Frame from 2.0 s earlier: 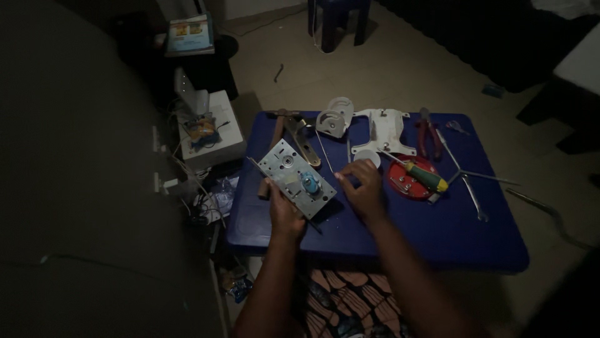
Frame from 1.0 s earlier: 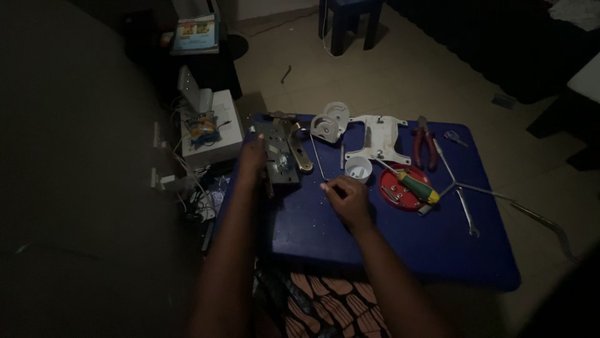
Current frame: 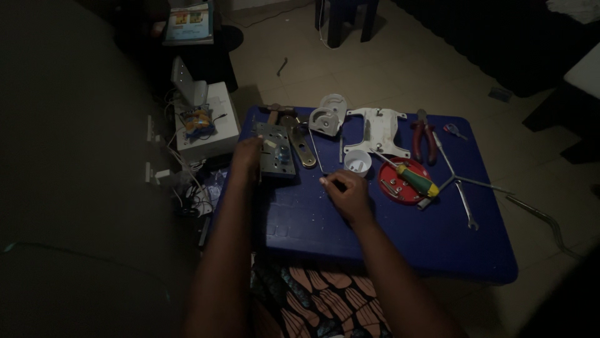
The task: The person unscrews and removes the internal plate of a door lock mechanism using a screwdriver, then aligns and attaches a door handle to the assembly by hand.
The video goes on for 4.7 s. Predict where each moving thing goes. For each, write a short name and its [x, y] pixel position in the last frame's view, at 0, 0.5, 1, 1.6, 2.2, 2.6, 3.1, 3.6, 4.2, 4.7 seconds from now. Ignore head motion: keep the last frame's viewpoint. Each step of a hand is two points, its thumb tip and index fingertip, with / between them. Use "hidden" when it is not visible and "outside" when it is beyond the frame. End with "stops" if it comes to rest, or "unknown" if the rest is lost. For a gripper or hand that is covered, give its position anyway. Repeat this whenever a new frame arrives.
small white plastic cup: [357, 163] [357, 163] [357, 163] [357, 163] [357, 163] [355, 162] [351, 158] [326, 149] stops
left hand: [261, 137]/[267, 142] [260, 148]/[264, 137] [264, 148]/[260, 146] [331, 173]/[328, 153] [325, 172]/[324, 154] [322, 169]/[321, 152] [332, 175]/[327, 157] [326, 182]/[315, 157] [330, 180]/[324, 156] [327, 177]/[323, 156]
right hand: [322, 180]/[327, 185] [322, 181]/[326, 184] [323, 179]/[327, 183] [346, 172]/[354, 184] [357, 167]/[360, 170] [346, 176]/[366, 144] [345, 173]/[360, 144] [322, 158]/[335, 134] [411, 183]/[425, 166] [409, 185]/[414, 168]

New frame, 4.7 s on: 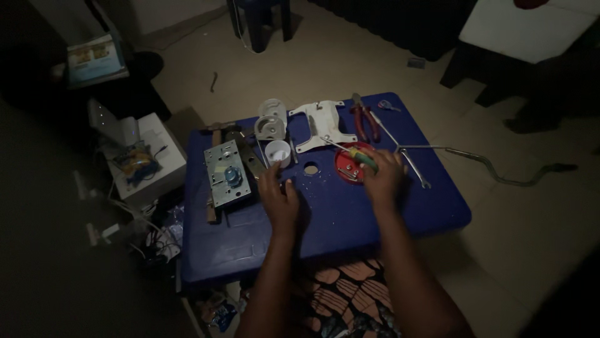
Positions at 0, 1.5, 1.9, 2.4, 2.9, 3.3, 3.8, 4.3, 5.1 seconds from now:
green and yellow screwdriver: [358, 156] [316, 166] [316, 166] [316, 166] [316, 166] [316, 166] [316, 166] [316, 166] [307, 160]
silver combination wrench: [416, 170] hidden [412, 160] [419, 162] [385, 150] [407, 150] [441, 166] [446, 168] [354, 144]
red dish of screws: [353, 164] [353, 164] [353, 164] [353, 164] [353, 164] [383, 157] [417, 170] stops
left hand: [286, 181]/[277, 162] [295, 181]/[290, 165] [294, 180]/[289, 165] [293, 179]/[288, 166] [294, 180]/[289, 168] [294, 180]/[288, 168] [293, 180]/[288, 168] [294, 180]/[290, 168] [326, 190]/[324, 164]
right hand: [364, 167]/[364, 150] [396, 168]/[403, 153] [415, 173]/[416, 157] [416, 171]/[419, 164] [378, 158]/[388, 161] [408, 161]/[413, 166] [437, 181]/[446, 183] [445, 180]/[453, 180] [351, 150]/[353, 143]

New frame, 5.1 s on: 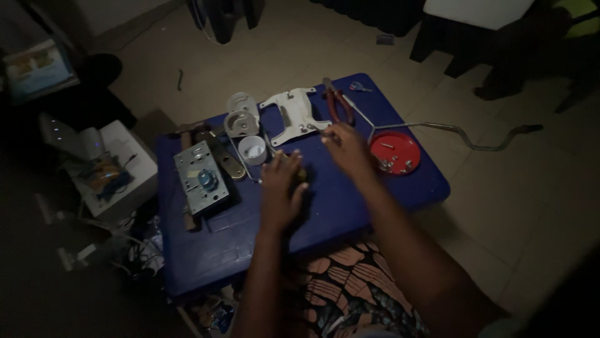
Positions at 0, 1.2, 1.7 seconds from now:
green and yellow screwdriver: [280, 156] [271, 157] [265, 160]
silver combination wrench: [327, 134] [298, 138] [277, 124]
left hand: [304, 184]/[298, 158] [291, 180]/[287, 169] [277, 176]/[265, 160]
right hand: [325, 140]/[326, 133] [297, 144]/[300, 140] [270, 127]/[272, 115]

